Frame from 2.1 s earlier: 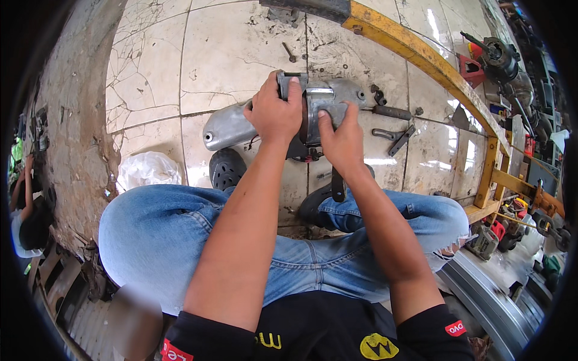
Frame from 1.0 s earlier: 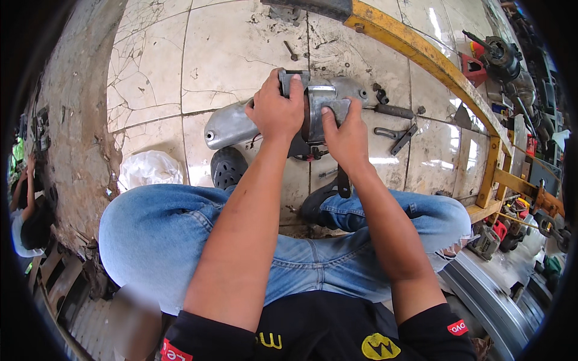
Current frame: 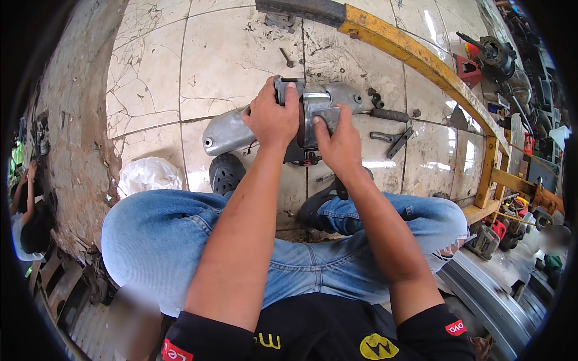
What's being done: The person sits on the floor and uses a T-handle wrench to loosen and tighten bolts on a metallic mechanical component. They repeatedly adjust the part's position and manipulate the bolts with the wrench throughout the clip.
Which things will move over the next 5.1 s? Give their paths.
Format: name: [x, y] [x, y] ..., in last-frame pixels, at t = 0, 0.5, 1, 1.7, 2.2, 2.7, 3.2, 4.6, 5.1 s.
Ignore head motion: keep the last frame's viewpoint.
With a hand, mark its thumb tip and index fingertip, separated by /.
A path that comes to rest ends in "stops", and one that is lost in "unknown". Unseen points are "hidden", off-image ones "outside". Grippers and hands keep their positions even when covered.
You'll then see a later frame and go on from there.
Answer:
metal scraper with dark handle: [329, 119] [326, 119] [327, 119] [327, 116] [327, 115] [330, 114] [327, 114] [336, 110] [335, 108]
right hand: [318, 119]/[335, 107] [317, 120]/[334, 107] [316, 121]/[334, 108] [316, 117]/[334, 104] [316, 116]/[333, 104] [320, 114]/[337, 102] [316, 116]/[334, 105] [322, 109]/[340, 101] [322, 108]/[339, 99]

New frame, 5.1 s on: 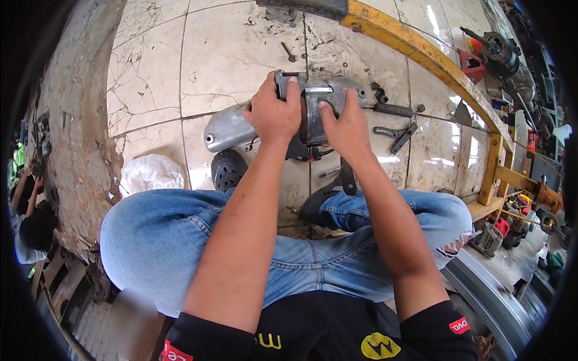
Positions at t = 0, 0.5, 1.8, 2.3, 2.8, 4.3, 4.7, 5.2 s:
right hand: [323, 104]/[340, 94] [323, 104]/[340, 94] [322, 104]/[340, 95] [322, 106]/[340, 97] [324, 107]/[342, 96] [319, 115]/[337, 105] stops

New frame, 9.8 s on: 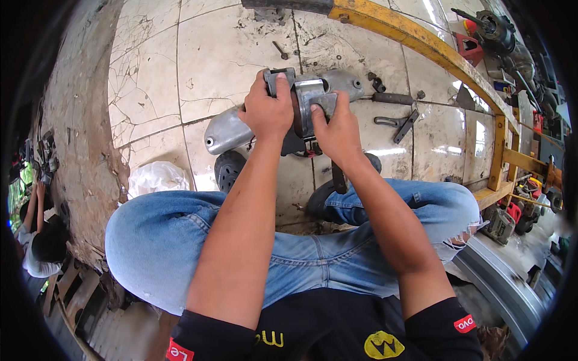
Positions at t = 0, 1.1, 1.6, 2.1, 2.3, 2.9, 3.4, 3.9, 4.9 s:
gray metal motor housing with bracket and wires: [301, 109] [299, 111] [290, 115] [284, 115] [285, 114] [289, 115] [291, 118] [298, 116] [303, 111]
metal scraper with dark handle: [326, 105] [363, 96] [368, 137] [372, 134] stops
dark long-handled wire brush: hidden [332, 119] [332, 119] [332, 119] [332, 119] [332, 119] [332, 119] [335, 123] [305, 167]
left hand: [282, 74]/[265, 71] [279, 77]/[264, 73] [267, 79]/[261, 76] [259, 79]/[261, 77] [258, 80]/[258, 78] [263, 82]/[260, 78] [264, 84]/[260, 80] [273, 82]/[261, 78] [285, 79]/[271, 72]
right hand: [312, 109]/[328, 95] [345, 91]/[356, 91] [363, 132]/[372, 132] [339, 138]/[343, 135] [327, 164]/[327, 163] [385, 118]/[389, 117] [375, 109]/[374, 100] [348, 134]/[342, 118] [304, 103]/[322, 81]

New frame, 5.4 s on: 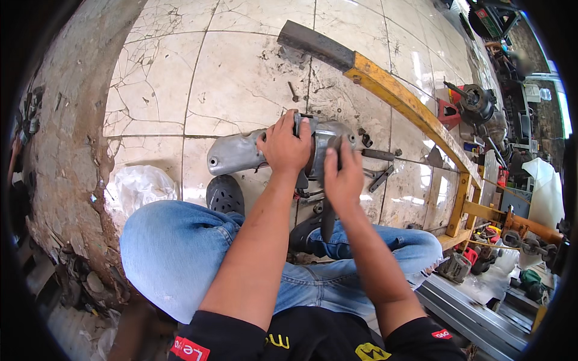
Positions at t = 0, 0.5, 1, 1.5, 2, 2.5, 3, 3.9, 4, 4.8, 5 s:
gray metal motor housing with bracket and wires: [316, 152] [316, 151] [314, 152] [306, 151] [309, 150] [303, 156] [301, 154] [308, 154] [308, 155] [310, 151] [313, 151]
dark long-handled wire brush: [329, 206] [336, 187] [353, 196] [376, 208] [391, 199] [368, 195] [365, 183] stops
small flat dark file: hidden hidden hidden hidden hidden [331, 163] [331, 163] [348, 163] [354, 159] [317, 151] [314, 163]
left hand: [305, 120]/[291, 110] [304, 124]/[290, 113] [302, 123]/[287, 112] [302, 122]/[289, 111] [295, 119]/[283, 110] [292, 122]/[284, 113] [293, 116]/[282, 107] [298, 120]/[288, 111] [298, 120]/[288, 111] [305, 122]/[290, 111] [306, 122]/[292, 110]
right hand: [329, 152]/[343, 135] [339, 124]/[350, 113] [333, 133]/[342, 123] [322, 135]/[329, 125] [338, 122]/[351, 113] [357, 163]/[357, 166] [317, 173]/[318, 167] [343, 168]/[350, 164] [348, 164]/[354, 157] [315, 163]/[322, 138] [315, 174]/[321, 150]

